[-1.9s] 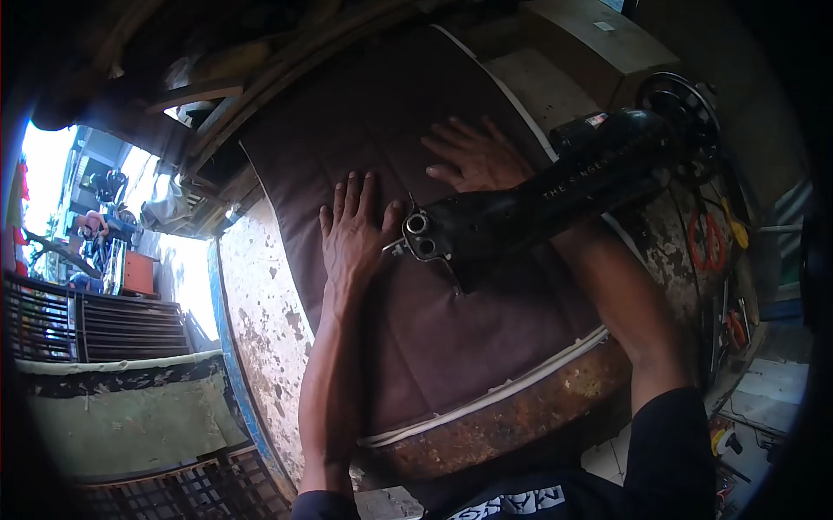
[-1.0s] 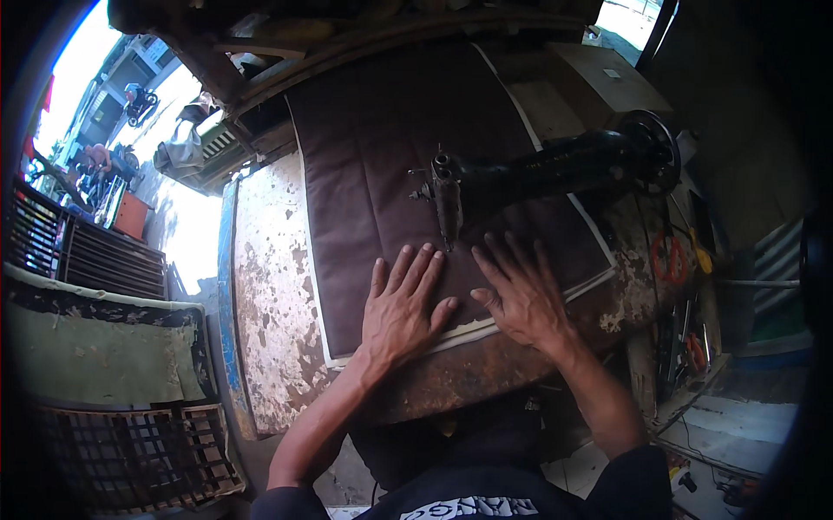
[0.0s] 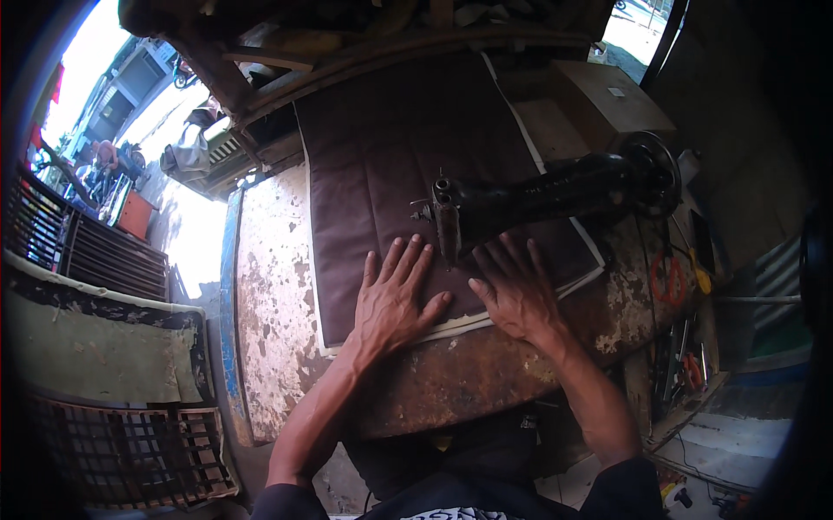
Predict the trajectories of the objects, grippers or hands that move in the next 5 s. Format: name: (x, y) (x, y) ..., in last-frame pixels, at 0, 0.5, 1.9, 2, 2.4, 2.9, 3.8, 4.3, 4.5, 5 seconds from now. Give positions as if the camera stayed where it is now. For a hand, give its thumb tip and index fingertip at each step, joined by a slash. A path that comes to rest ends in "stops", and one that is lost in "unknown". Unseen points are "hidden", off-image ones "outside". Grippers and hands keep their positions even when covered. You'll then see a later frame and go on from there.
brown quilted vinyl panel: (423, 182) (420, 172) (415, 167) (413, 167) (414, 162) (402, 163) (382, 178) (323, 376) (339, 381) (320, 382)
left hand: (445, 297)/(425, 245) (441, 279)/(418, 232) (425, 303)/(443, 274) (426, 304)/(443, 275) (423, 296)/(438, 267) (423, 299)/(440, 269) (385, 271)/(364, 232) (361, 343)/(337, 323) (341, 355)/(326, 318) (295, 366)/(283, 330)
right hand: (475, 282)/(480, 247) (471, 270)/(476, 252) (454, 217)/(457, 201) (448, 214)/(451, 199) (450, 214)/(447, 199) (456, 212)/(450, 196) (492, 232)/(487, 220) (676, 146)/(674, 133) (651, 119)/(644, 120) (673, 264)/(680, 251)

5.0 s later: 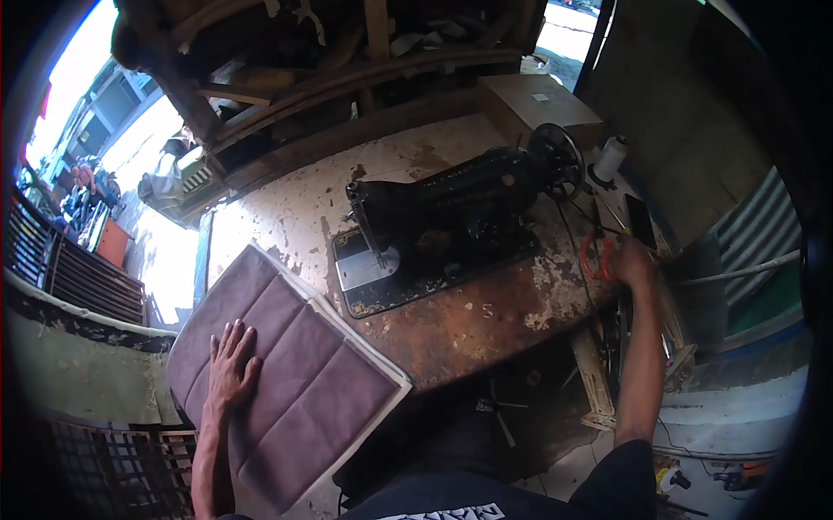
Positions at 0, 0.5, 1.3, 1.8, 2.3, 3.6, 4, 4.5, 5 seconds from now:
brown quilted vinyl panel: (280, 377) (273, 375) (275, 380) (218, 370) (240, 320) (259, 334) (263, 340) stops
orange-handled scissors: (597, 250) (561, 294) (330, 366) (392, 449) (385, 433) (397, 448) (395, 444) stops
left hand: (258, 361)/(247, 330) (385, 437)/(369, 383) (367, 448)/(376, 417) (266, 290)/(276, 263) (315, 414)/(327, 387) (362, 402)/(351, 380) (365, 414)/(367, 400) (365, 417)/(368, 401) (370, 423)/(373, 412)
right hand: (611, 248)/(618, 236) (612, 238)/(610, 232) (370, 345)/(379, 336) (459, 423)/(473, 389) (434, 424)/(453, 387) (391, 461)/(398, 449) (390, 453)/(398, 448) (389, 459)/(405, 455) (385, 454)/(402, 453)

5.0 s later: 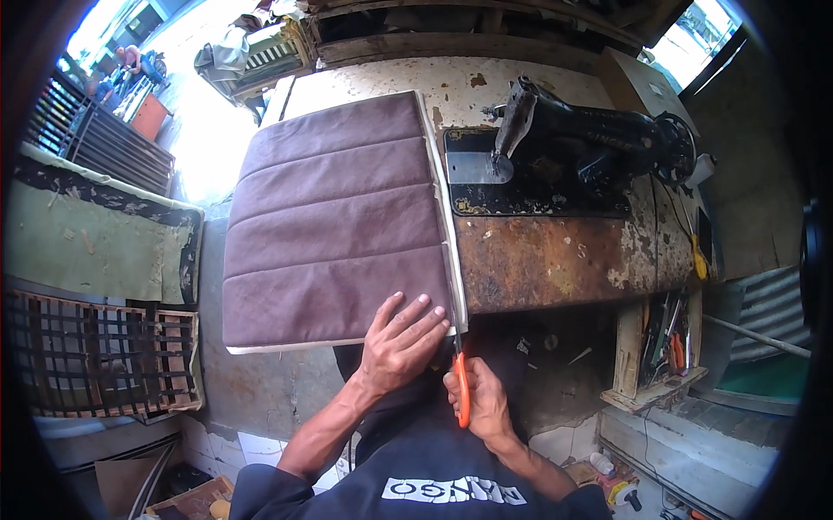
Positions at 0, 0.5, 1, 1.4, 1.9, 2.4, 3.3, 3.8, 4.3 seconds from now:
brown quilted vinyl panel: (338, 220) (340, 232) (340, 241) (344, 248) (344, 258) (341, 272) (340, 292) (339, 307) (340, 301)
orange-handled scissors: (459, 360) (460, 351) (457, 345) (455, 342) (452, 339) (450, 337) (454, 326) (451, 328) (443, 350)
left hand: (434, 336)/(443, 325) (433, 356)/(442, 345) (430, 376)/(440, 364) (428, 388)/(440, 377) (423, 407)/(434, 399) (410, 427)/(428, 419) (393, 452)/(413, 450) (387, 465)/(405, 463) (435, 180)/(434, 133)
right hand: (441, 374)/(451, 378) (442, 366)/(448, 367) (437, 359)/(442, 363) (440, 355)/(444, 357) (436, 350)/(444, 351) (431, 351)/(440, 349) (438, 335)/(443, 345) (432, 337)/(442, 339) (416, 370)/(439, 355)

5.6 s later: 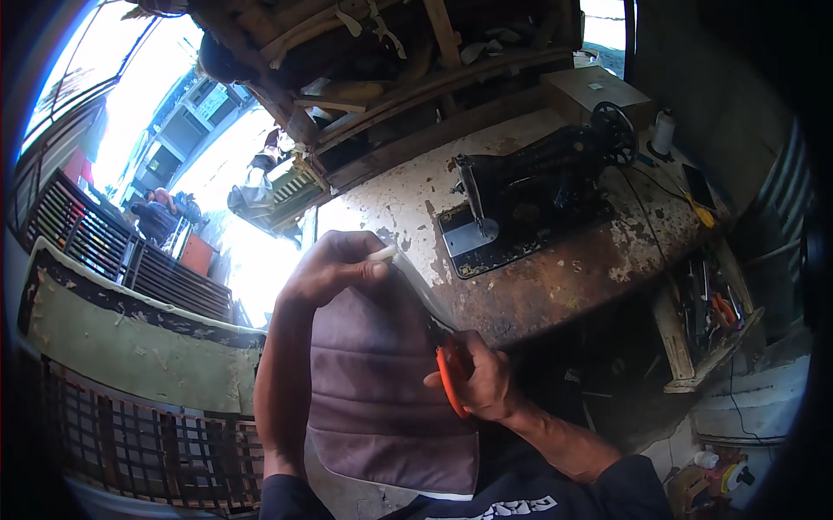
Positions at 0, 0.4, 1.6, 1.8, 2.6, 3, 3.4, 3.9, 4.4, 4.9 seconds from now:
brown quilted vinyl panel: (384, 370) (389, 377) (441, 328) (428, 322) (354, 283) (358, 294) (364, 296) (363, 298) (366, 305) (368, 311)
orange-handled scissors: (442, 357) (442, 352) (657, 328) (623, 338) (523, 400) (496, 417) (495, 408) (497, 408) (494, 400) (485, 397)
left hand: (384, 269)/(382, 263) (400, 284)/(397, 278) (292, 418)/(289, 425) (349, 398)/(357, 398) (456, 383)/(452, 324) (448, 380)/(448, 349) (461, 377)/(466, 359) (462, 381)/(468, 363) (469, 404)/(474, 389) (469, 430)/(474, 416)
right hand: (428, 380)/(451, 350) (425, 376)/(449, 351) (632, 330)/(651, 314) (598, 345)/(619, 325) (508, 417)/(516, 399) (485, 431)/(489, 424) (481, 418)/(488, 417) (482, 422)/(491, 422) (479, 413)/(485, 411) (470, 411)/(477, 412)

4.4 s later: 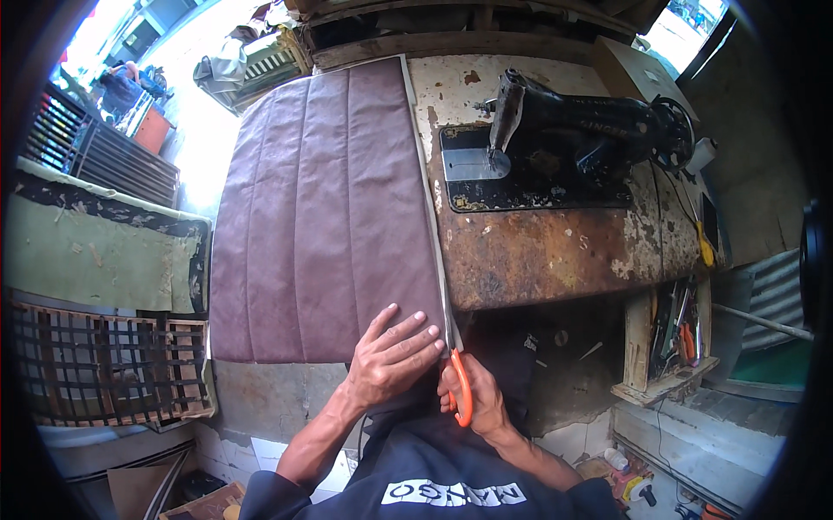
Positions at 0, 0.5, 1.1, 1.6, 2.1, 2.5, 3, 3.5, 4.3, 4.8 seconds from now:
brown quilted vinyl panel: (328, 214) (330, 223) (329, 249) (325, 263) (327, 272) (321, 281) (316, 293) (309, 307) (312, 311) (339, 286)
orange-handled scissors: (457, 360) (450, 357) (449, 355) (442, 345) (440, 340) (433, 337) (427, 331) (427, 323) (426, 338) (432, 360)
left hand: (428, 358)/(438, 344) (423, 389)/(433, 376) (423, 426)/(435, 414) (412, 448)/(423, 439) (392, 468)/(401, 462) (365, 481)/(372, 480) (326, 488)/(336, 489) (306, 496)/(314, 500) (320, 427)/(341, 398) (435, 152)/(429, 135)
right hand: (440, 375)/(442, 368) (431, 371)/(434, 367) (431, 363)/(440, 365) (430, 351)/(441, 361) (436, 337)/(430, 358) (435, 333)/(422, 350) (432, 324)/(424, 340) (440, 314)/(417, 316) (431, 329)/(424, 336) (408, 361)/(428, 332)

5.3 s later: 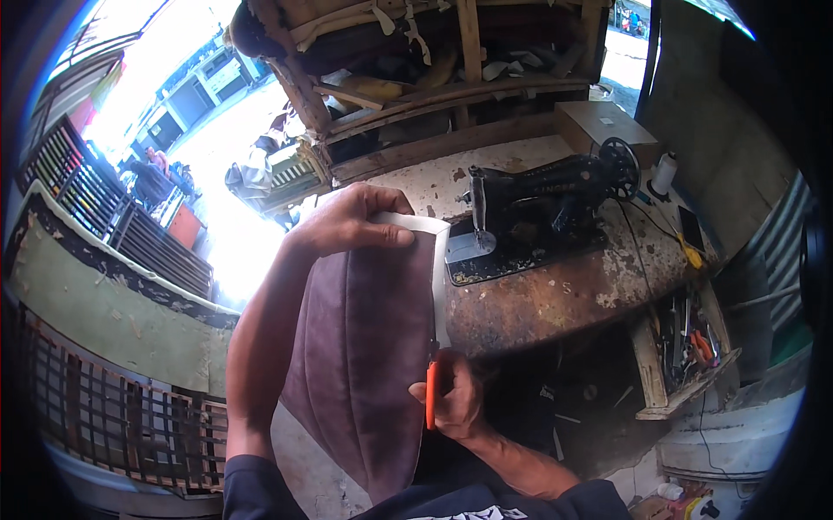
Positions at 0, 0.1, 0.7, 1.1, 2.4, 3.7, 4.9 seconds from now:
brown quilted vinyl panel: (364, 338) (368, 333) (385, 354) (377, 358) (379, 328) hidden (388, 336)
orange-handled scissors: (432, 370) (435, 365) (461, 346) (571, 279) (602, 280) stops
left hand: (409, 243)/(407, 232) (411, 242)/(410, 232) (438, 276)/(437, 258) (375, 259)/(364, 238) (446, 211)/(434, 202) unknown
right hand: (410, 387)/(436, 362) (410, 385)/(435, 361) (430, 366)/(449, 345) (560, 293)/(577, 288) (467, 462)/(481, 464) (476, 252)/(488, 248) (497, 275)/(502, 274)

